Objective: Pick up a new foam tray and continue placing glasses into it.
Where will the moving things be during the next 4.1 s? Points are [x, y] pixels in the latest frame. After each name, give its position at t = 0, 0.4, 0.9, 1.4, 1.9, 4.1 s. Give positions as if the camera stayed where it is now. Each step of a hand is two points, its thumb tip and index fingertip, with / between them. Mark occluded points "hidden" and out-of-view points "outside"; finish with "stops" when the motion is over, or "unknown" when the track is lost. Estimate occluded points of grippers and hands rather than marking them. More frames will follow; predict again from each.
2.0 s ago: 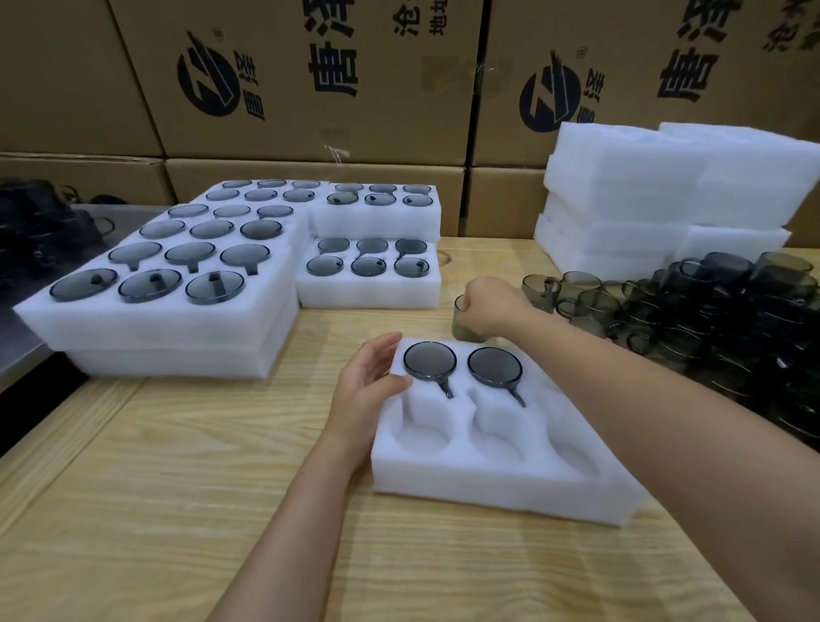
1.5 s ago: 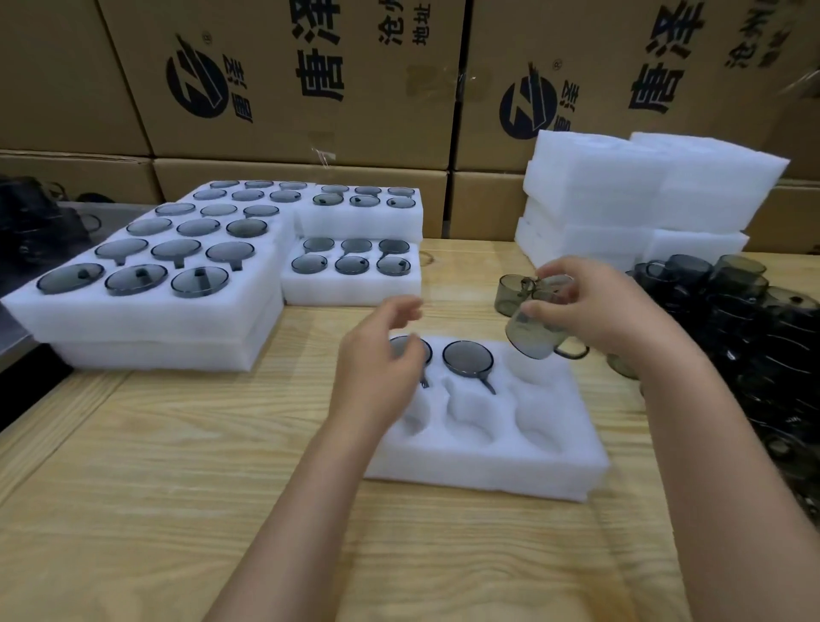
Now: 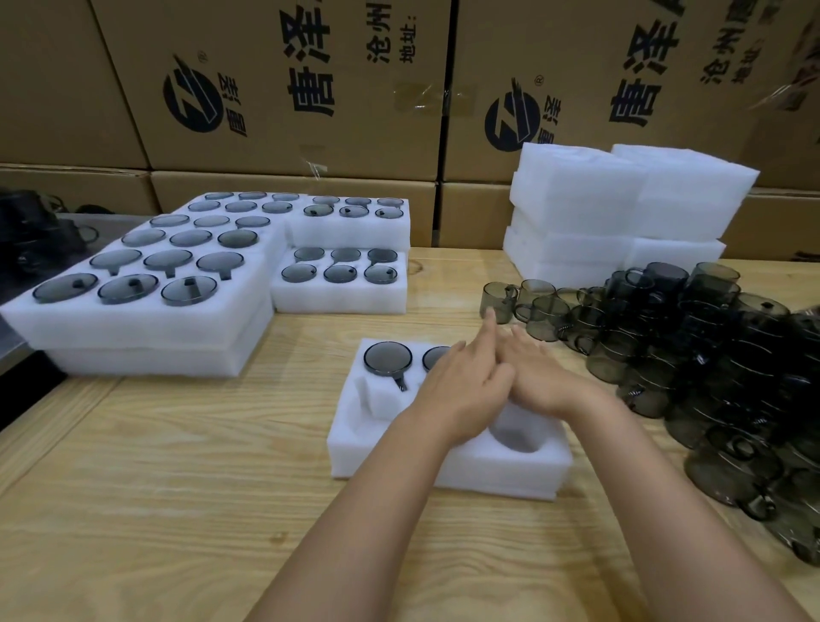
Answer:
smoky glass mug: [647, 387] [647, 387] [647, 387] [610, 384] [576, 421] hidden
left hand: [502, 361]/[492, 309] [528, 358]/[483, 332] [319, 331]/[330, 314] [354, 402]/[352, 342] [355, 403]/[362, 344] [546, 375]/[561, 363]
right hand: [479, 368]/[477, 322] [473, 384]/[476, 330] [506, 326]/[515, 305] [622, 399]/[614, 364] [562, 409]/[557, 368] [489, 383]/[498, 347]

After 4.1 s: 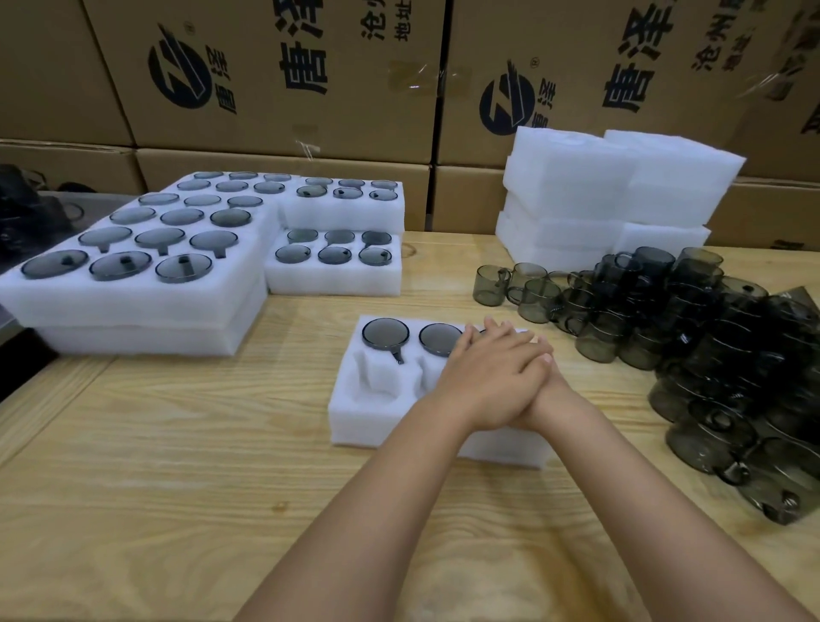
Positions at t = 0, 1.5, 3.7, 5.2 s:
smoky glass mug: [601, 336] [565, 355] hidden [446, 372]
smoky glass mug: [491, 285] [491, 285] [491, 285] [473, 272]
left hand: [538, 352]/[553, 341] [343, 361]/[350, 336] [483, 335]/[491, 343] [346, 345]/[363, 328]
right hand: [483, 361]/[492, 327] [549, 353]/[551, 374] [443, 322]/[415, 311] [471, 270]/[488, 264]

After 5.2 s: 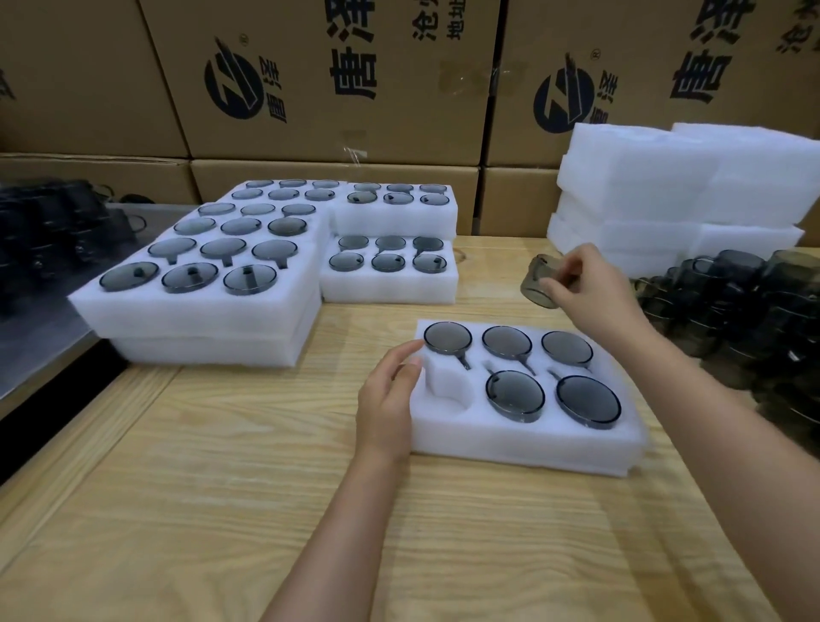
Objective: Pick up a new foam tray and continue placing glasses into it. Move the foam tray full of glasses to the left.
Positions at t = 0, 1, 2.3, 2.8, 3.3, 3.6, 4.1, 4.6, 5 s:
white foam tray: [519, 394] [520, 395] [514, 386] [515, 386] [511, 391] [473, 359] [450, 257] [392, 235] [392, 237]
smoky glass mug: [566, 348] [566, 348] [566, 348] [566, 348] [565, 347] [529, 312] [509, 224] [436, 208] [436, 213]
smoky glass mug: [588, 400] [588, 400] [588, 400] [588, 400] [587, 399] [542, 368] [519, 257] [436, 221] [436, 231]
smoky glass mug: [515, 394] [515, 394] [515, 394] [515, 394] [512, 392] [470, 366] [455, 247] [390, 223] [389, 229]
smoky glass mug: [543, 281] [439, 386] [437, 381] [436, 383] [443, 386] [401, 363] [392, 235] [345, 224] [345, 226]
left hand: [416, 360]/[430, 341] [420, 351]/[425, 347] [410, 334]/[424, 348] [412, 340]/[414, 325] [397, 355]/[414, 368] [349, 339]/[388, 323] [324, 355]/[340, 342] [334, 362]/[351, 348] [347, 364]/[363, 351]
right hand: [541, 278]/[559, 272] [443, 393]/[429, 369] [445, 332]/[459, 312] [445, 343]/[463, 318] [606, 374]/[591, 378] [557, 381]/[558, 336] [525, 270]/[526, 258] [433, 223]/[445, 214] [414, 258]/[451, 231]

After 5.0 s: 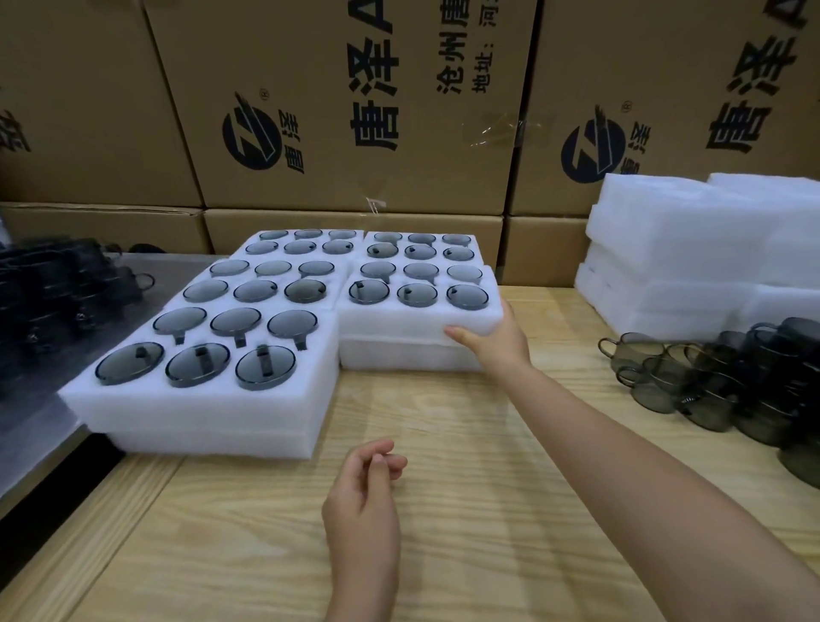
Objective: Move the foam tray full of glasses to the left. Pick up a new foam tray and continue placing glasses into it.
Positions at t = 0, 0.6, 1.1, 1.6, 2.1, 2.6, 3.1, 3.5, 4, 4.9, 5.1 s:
white foam tray: [673, 213] [680, 209] [672, 193] [565, 313] [534, 510] [550, 514] [557, 516] [558, 518] [560, 523] stops
smoky glass mug: [660, 383] [660, 383] [660, 383] [660, 383] [660, 383] [660, 383] [650, 377] [629, 407] [491, 450] [503, 472] [501, 469]
left hand: [372, 459]/[392, 447] [374, 459]/[394, 448] [373, 459]/[393, 451] [373, 443]/[395, 438] [454, 501]/[447, 462] [450, 497]/[452, 453] [425, 460]/[437, 444] [446, 476]/[445, 449] [458, 475]/[469, 438] [479, 493]/[469, 446] [458, 475]/[464, 441]
right hand: [443, 326]/[482, 293] [651, 216]/[693, 173] [667, 220]/[676, 197] [700, 386]/[712, 381] [671, 557]/[674, 591] [731, 504]/[706, 507] [650, 387]/[648, 377] [626, 409]/[631, 418] [486, 427]/[518, 447] [490, 484]/[487, 434] [491, 482]/[489, 429]

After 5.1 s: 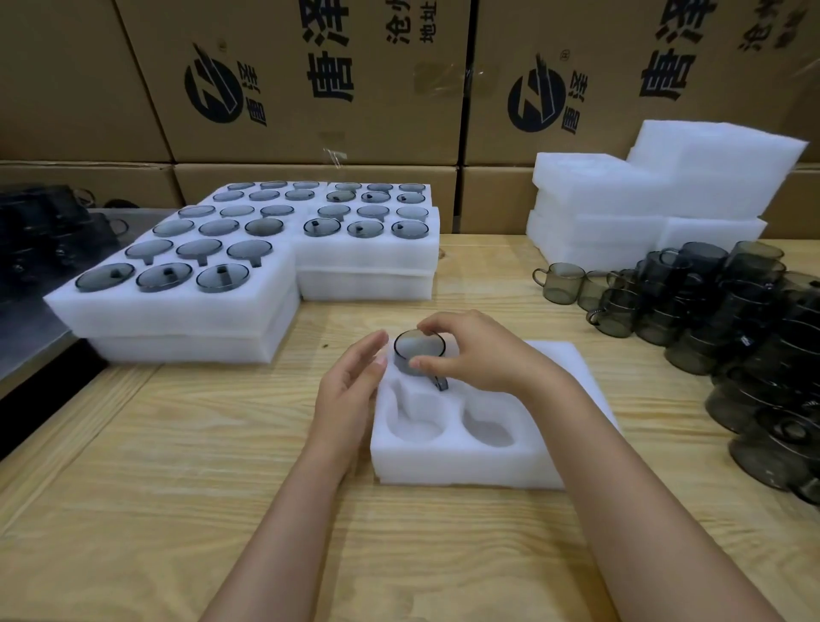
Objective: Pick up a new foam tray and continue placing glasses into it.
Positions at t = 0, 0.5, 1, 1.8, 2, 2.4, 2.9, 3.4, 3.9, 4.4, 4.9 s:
smoky glass mug: [618, 313] [618, 313] [605, 308] [490, 339] [484, 347] [479, 358] stops
smoky glass mug: [773, 449] [773, 449] [773, 449] [773, 449] [773, 449] [773, 449] [773, 449] [786, 439] [659, 421] [556, 346] [546, 354]
left hand: [383, 357]/[390, 332] [403, 372]/[407, 330] [406, 378]/[409, 338] [403, 372]/[407, 336] [403, 372]/[406, 336] [402, 373]/[407, 338] [402, 372]/[406, 338] [405, 374]/[405, 338] stops
right hand: [408, 360]/[415, 327] [424, 336]/[427, 308] [587, 305]/[603, 314] [490, 336]/[489, 281] [476, 349]/[472, 302] [481, 344]/[466, 329] [556, 338]/[567, 306] [748, 435]/[786, 440] [638, 403]/[644, 402] [550, 330]/[553, 302] [515, 337]/[522, 319]

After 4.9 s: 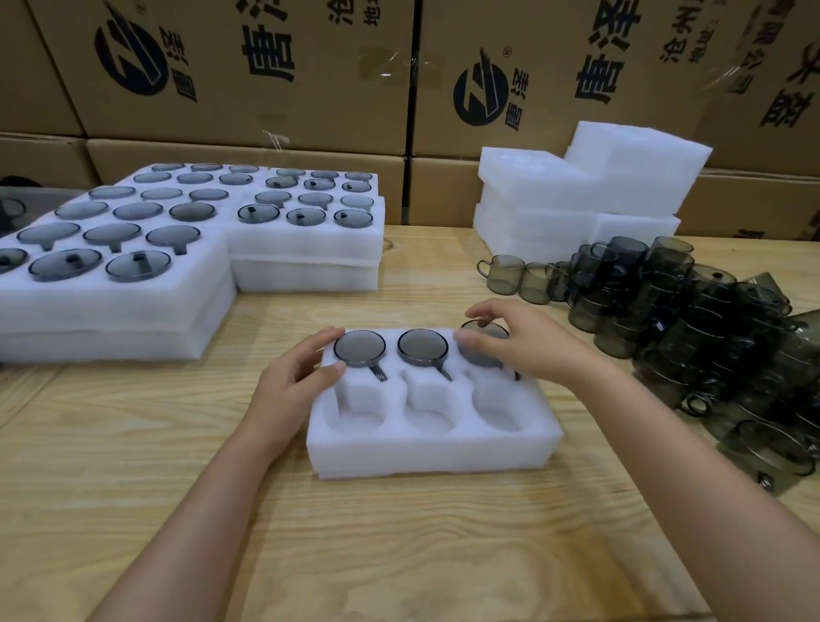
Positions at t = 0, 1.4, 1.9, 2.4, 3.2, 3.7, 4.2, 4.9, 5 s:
smoky glass mug: [766, 455] [766, 455] [766, 455] [766, 446] [592, 425] [351, 345] [355, 351] [347, 390] [352, 389]
left hand: [348, 366]/[347, 332] [392, 311]/[362, 289] [334, 370]/[335, 342] [336, 367]/[336, 341] [335, 364]/[335, 341] [305, 322]/[330, 290] [351, 356]/[348, 314] [334, 342]/[336, 327] [336, 348]/[344, 332]
right hand: [454, 327]/[462, 309] [476, 324]/[472, 332] [531, 305]/[518, 304] [670, 437]/[687, 439] [561, 441]/[597, 392] [343, 363]/[350, 295] [363, 365]/[371, 307] [308, 412]/[338, 351] [311, 407]/[344, 353]

